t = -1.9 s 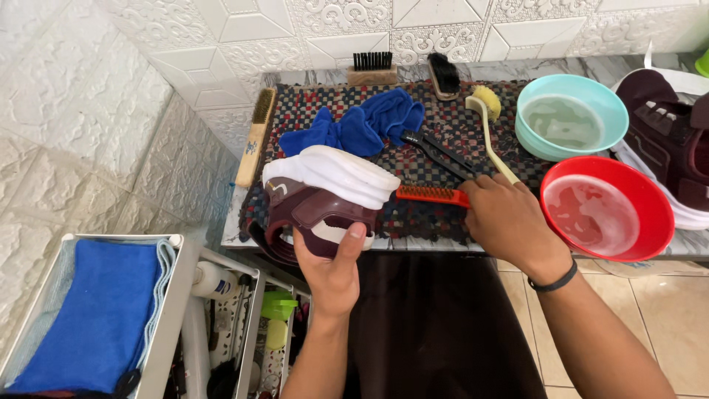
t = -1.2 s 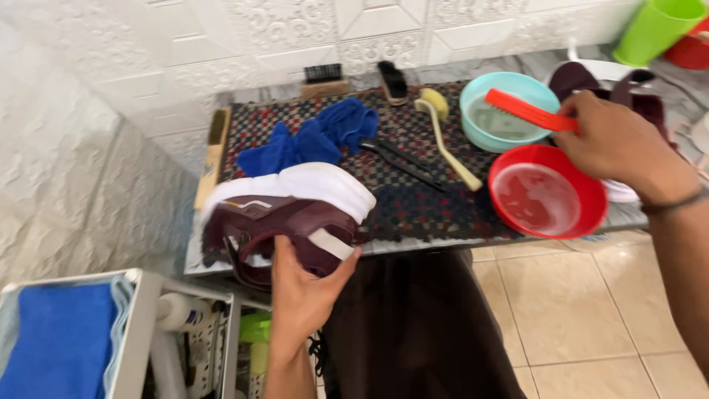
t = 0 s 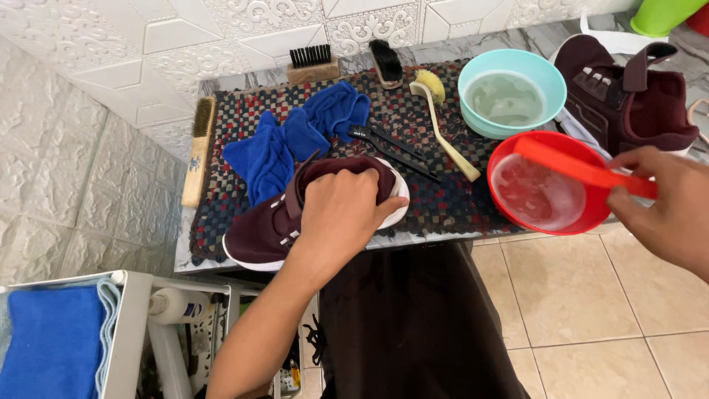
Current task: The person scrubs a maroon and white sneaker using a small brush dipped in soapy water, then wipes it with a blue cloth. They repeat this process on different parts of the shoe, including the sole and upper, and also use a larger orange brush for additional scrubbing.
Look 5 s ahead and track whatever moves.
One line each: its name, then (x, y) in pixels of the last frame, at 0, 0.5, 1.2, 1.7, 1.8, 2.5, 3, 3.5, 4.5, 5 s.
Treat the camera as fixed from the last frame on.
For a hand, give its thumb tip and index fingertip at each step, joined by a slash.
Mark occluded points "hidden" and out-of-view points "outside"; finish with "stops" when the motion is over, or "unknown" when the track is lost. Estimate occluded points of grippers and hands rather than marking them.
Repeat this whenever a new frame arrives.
maroon and white sneaker: (310, 213) (314, 209) (296, 202) (295, 203) (295, 202) (273, 182) (271, 170) (280, 170) stops
long orange brush: (609, 178) (599, 194) (598, 175) (507, 122) (485, 108) (460, 97) (399, 63) (393, 77) (395, 87) (405, 61)
left hand: (406, 207)/(363, 211) (386, 225)/(350, 216) (345, 206)/(307, 198) (347, 213)/(326, 206) (346, 213)/(322, 207) (294, 168)/(284, 170) (293, 144)/(284, 133) (311, 143)/(304, 126) (325, 148)/(315, 143) (322, 149)/(318, 133)
right hand: (617, 203)/(613, 174) (601, 211)/(601, 186) (616, 190)/(608, 177) (473, 130)/(500, 143) (454, 115)/(486, 128) (429, 105)/(461, 119) (383, 64)/(405, 75) (375, 93)/(392, 104) (381, 83)/(376, 51) (382, 71)/(405, 86)

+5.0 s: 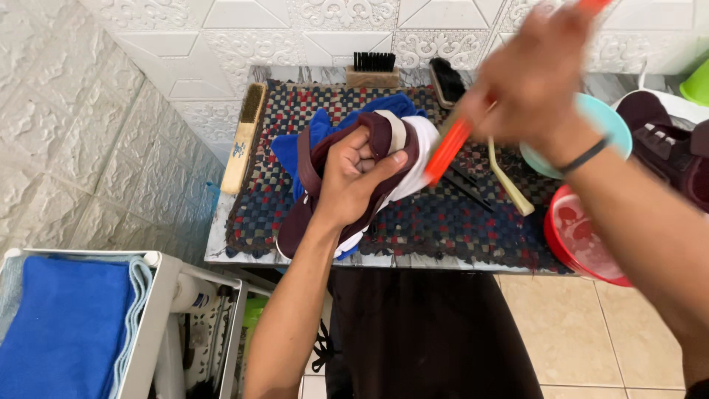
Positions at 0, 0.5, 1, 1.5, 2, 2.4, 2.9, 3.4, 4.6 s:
maroon and white sneaker: (357, 181) (353, 180) (242, 239) (226, 261) (253, 253) (286, 280) (308, 285) (297, 291) (337, 282)
long orange brush: (501, 91) (545, 49) (456, 142) (457, 142) (457, 142) (457, 142) (457, 142) (457, 142) (456, 151)
blue microfiber cloth: (297, 146) (297, 146) (297, 146) (315, 160) (334, 228) (350, 206) (330, 186) stops
small black brush: (463, 188) (463, 188) (463, 188) (463, 188) (463, 188) (463, 188) (463, 188) (463, 188) (439, 213)
left hand: (405, 165)/(402, 147) (384, 156)/(368, 161) (242, 237)/(226, 220) (228, 248)/(216, 240) (277, 227)/(269, 226) (328, 241)/(317, 257) (289, 271)/(285, 251) (271, 273)/(267, 246) (324, 257)/(319, 236)
right hand: (483, 98)/(504, 117) (528, 48)/(534, 69) (405, 137)/(409, 118) (327, 134)/(323, 129) (337, 252)/(342, 225) (334, 192)/(350, 174) (359, 167)/(360, 147) (372, 191)/(388, 197) (456, 175)/(461, 177)

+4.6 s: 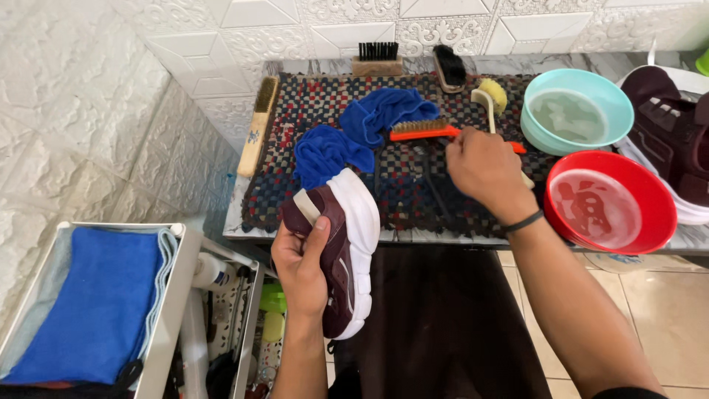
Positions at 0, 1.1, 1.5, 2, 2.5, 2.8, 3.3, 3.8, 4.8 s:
maroon and white sneaker: (338, 249) (415, 251) (409, 277) (389, 213) (366, 181) (376, 177) (379, 189) (387, 187) (407, 194)
long orange brush: (456, 133) (454, 116) stops
small black brush: hidden (627, 134) (641, 204) (653, 220) (643, 202) (630, 202) (641, 199) (648, 189) (556, 205)
small black brush: (433, 186) (462, 203) stops
left hand: (325, 226)/(321, 208) (431, 245)/(411, 250) (429, 275)/(414, 268) (458, 214)/(419, 201) (426, 184)/(390, 184) (406, 172)/(374, 183) (435, 187)/(402, 184) (462, 193)/(419, 199) (498, 204)/(472, 206)
right hand: (456, 156)/(463, 158) (637, 145)/(629, 134) (667, 216)/(646, 203) (671, 236)/(659, 224) (668, 216)/(649, 204) (656, 207)/(639, 199) (669, 210)/(649, 201) (656, 192)/(656, 189) (547, 176)/(572, 200)

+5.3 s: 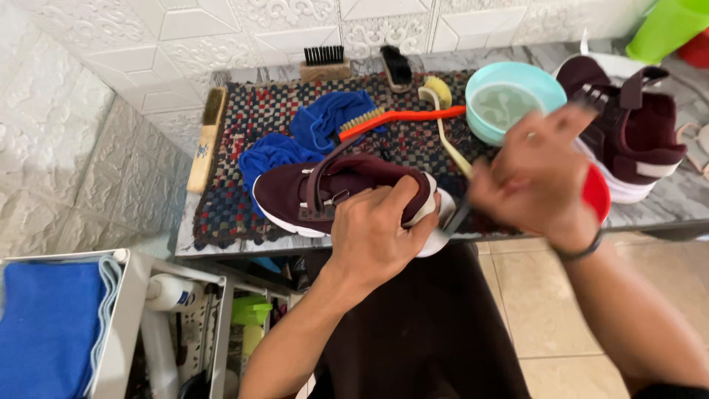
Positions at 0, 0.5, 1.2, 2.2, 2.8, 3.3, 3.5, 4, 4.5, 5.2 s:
maroon and white sneaker: (346, 199) (355, 206) (315, 203) (356, 236) (361, 237) (361, 245) (355, 248) (346, 206) (353, 200) (351, 202)
small black brush: (504, 177) (528, 150) (569, 194) (500, 177) (511, 166) (520, 149) (511, 159) (588, 170) (589, 156) (480, 80)
left hand: (436, 205)/(409, 211) (433, 207)/(406, 214) (411, 190)/(376, 179) (419, 224)/(390, 248) (415, 233)/(392, 255) (402, 246)/(376, 269) (403, 247)/(370, 272) (394, 169)/(363, 188) (393, 153)/(389, 156) (393, 154)/(384, 168)
right hand: (472, 170)/(500, 196) (504, 144)/(532, 146) (572, 205)/(569, 192) (465, 171)/(499, 196) (474, 166)/(506, 191) (489, 145)/(511, 171) (487, 150)/(511, 177) (583, 189)/(570, 176) (590, 170)/(574, 159) (426, 101)/(455, 115)

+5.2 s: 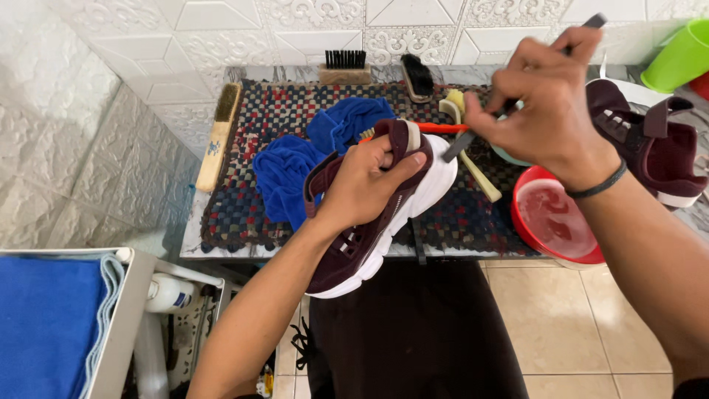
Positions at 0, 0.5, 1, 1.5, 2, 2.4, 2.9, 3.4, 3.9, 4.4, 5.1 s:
maroon and white sneaker: (377, 211) (376, 212) (375, 211) (373, 210) (374, 210) (372, 210) (373, 210) (354, 195) (356, 196) (340, 192) (351, 192)
small black brush: (518, 94) (504, 94) (491, 102) (482, 107) (470, 122) (464, 129) (471, 130) (587, 124) (625, 227) (629, 198) (457, 70)
left hand: (424, 164)/(412, 177) (424, 163)/(409, 179) (424, 159)/(405, 178) (422, 159)/(417, 168) (425, 159)/(411, 176) (420, 159)/(414, 172) (420, 155)/(407, 171) (377, 136)/(378, 141) (374, 135)/(377, 140) (353, 126)/(364, 117) (371, 131)/(376, 140)
right hand: (459, 112)/(489, 128) (463, 105)/(491, 132) (452, 114)/(481, 140) (444, 118)/(473, 143) (443, 123)/(473, 150) (429, 136)/(464, 163) (450, 121)/(477, 133) (577, 129)/(593, 135) (629, 239)/(607, 224) (634, 190)/(627, 191) (432, 94)/(457, 120)

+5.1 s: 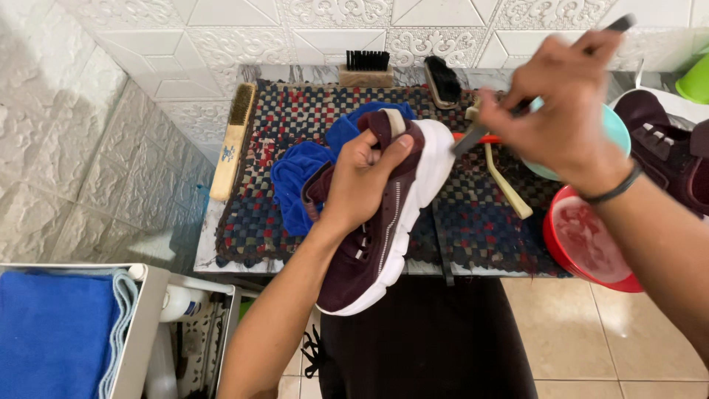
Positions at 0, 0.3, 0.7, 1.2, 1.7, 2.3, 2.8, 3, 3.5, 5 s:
maroon and white sneaker: (382, 211) (384, 212) (386, 213) (378, 210) (378, 208) (373, 213) (316, 207) (248, 232) (232, 271) (357, 204)
blue microfiber cloth: (295, 180) (295, 180) (295, 180) (295, 180) (295, 180) (295, 180) (295, 180) (295, 180) (296, 167) (284, 208)
small black brush: (532, 94) (523, 109) (518, 114) (499, 122) (493, 121) (609, 116) (621, 133) (596, 149) stops
left hand: (408, 147)/(412, 155) (411, 147)/(406, 161) (416, 149)/(412, 163) (398, 139)/(405, 137) (400, 139)/(403, 145) (388, 140)/(397, 132) (290, 152)/(297, 151) (195, 202)/(211, 176) (195, 235)/(193, 220) (325, 146)/(334, 136)
right hand: (475, 109)/(501, 137) (468, 122)/(496, 149) (471, 119)/(499, 144) (457, 120)/(483, 146) (459, 111)/(468, 145) (576, 109)/(588, 128) (575, 150)/(574, 131) (458, 148)/(451, 126) (305, 169)/(308, 147) (483, 282)/(473, 275)

